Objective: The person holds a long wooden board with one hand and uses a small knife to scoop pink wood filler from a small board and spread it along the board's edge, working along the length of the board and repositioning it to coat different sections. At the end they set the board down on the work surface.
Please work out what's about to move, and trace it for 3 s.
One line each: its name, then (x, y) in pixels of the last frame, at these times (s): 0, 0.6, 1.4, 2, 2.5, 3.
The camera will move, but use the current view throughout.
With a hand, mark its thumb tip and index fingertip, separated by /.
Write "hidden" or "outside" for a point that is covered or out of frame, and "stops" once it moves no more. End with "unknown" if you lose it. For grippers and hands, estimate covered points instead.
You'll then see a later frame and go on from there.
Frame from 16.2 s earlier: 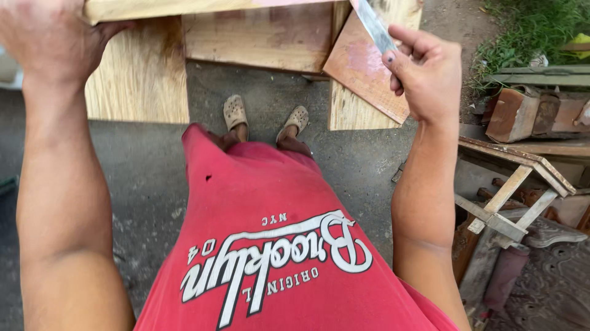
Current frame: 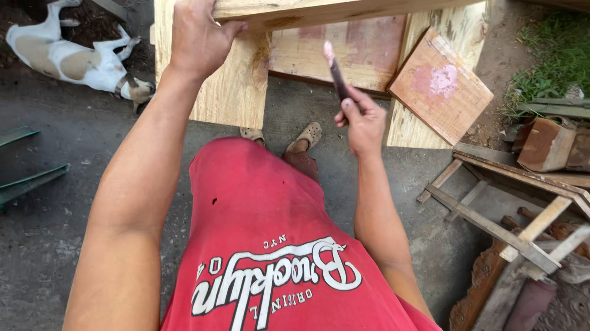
long wooden board: (332, 11) (367, 0) (357, 5) outside outside outside
small knife: (337, 77) (340, 40) (360, 32) (344, 19) (359, 14) (312, 25)
left hand: (243, 26)/(227, 1) (251, 17)/outside (254, 19)/(233, 1) (258, 17)/(237, 1) (258, 17)/outside (258, 17)/outside
right hand: (344, 100)/(344, 85) (350, 73)/(351, 49) (367, 60)/(370, 43) (351, 49)/(350, 32) (362, 45)/(357, 32) (324, 61)/(320, 40)

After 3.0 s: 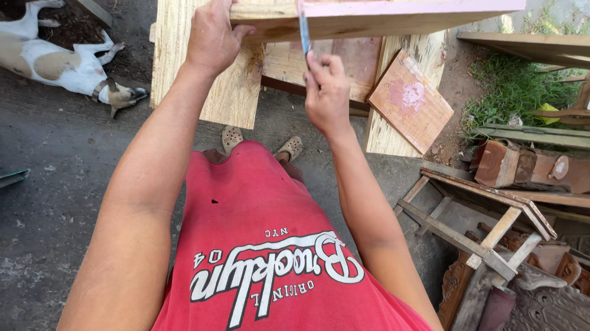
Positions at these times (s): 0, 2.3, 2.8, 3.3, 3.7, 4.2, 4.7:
small knife: (305, 35) (303, 55) (310, 35) (294, 34) (282, 41) (285, 28) (287, 25)
right hand: (315, 68)/(312, 49) (310, 79)/(310, 63) (314, 74)/(315, 51) (310, 62)/(309, 47) (300, 77)/(296, 58) (296, 60)/(293, 45) (295, 54)/(292, 42)

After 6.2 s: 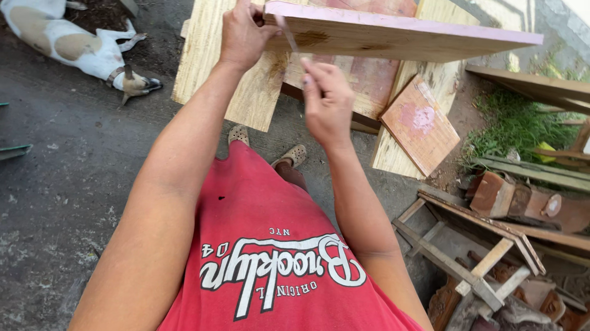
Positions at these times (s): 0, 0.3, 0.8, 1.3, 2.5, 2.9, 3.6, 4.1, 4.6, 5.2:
long wooden board: (398, 37) (395, 41) (387, 42) (370, 45) (396, 45) (357, 50) (304, 34) (237, 38) (173, 41) (177, 84)
small knife: (291, 42) (370, 39) (363, 45) (364, 57) (333, 51) (398, 82) (426, 65) (390, 165) (369, 145) (370, 146)
left hand: (284, 24)/(269, 18) (281, 29)/(267, 23) (276, 31)/(261, 18) (273, 31)/(261, 25) (282, 35)/(272, 26) (273, 41)/outside (233, 28)/outside unknown
right hand: (314, 79)/(312, 63) (358, 70)/(362, 53) (366, 70)/(364, 58) (381, 81)/(379, 67) (337, 83)/(336, 67) (392, 104)/(393, 93) (413, 74)/(411, 63) (392, 169)/(389, 166) (371, 155)/(374, 151) (320, 136)/(321, 121)

